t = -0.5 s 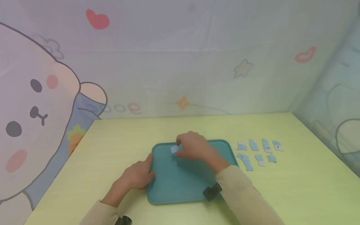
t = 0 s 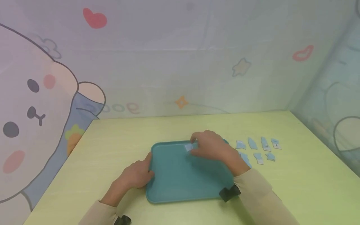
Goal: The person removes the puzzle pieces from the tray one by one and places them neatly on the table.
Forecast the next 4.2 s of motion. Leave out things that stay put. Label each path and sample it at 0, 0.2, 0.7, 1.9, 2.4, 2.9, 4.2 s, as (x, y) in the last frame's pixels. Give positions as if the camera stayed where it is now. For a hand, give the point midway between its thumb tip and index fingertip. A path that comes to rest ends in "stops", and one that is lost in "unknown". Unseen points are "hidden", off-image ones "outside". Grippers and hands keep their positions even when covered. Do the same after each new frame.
light blue puzzle piece: (190, 148) (197, 148) (213, 149) (247, 142) (263, 139) (277, 144) (280, 153)
right hand: (190, 146) (198, 146) (212, 148) (244, 141) (260, 139) (272, 142) (276, 151)

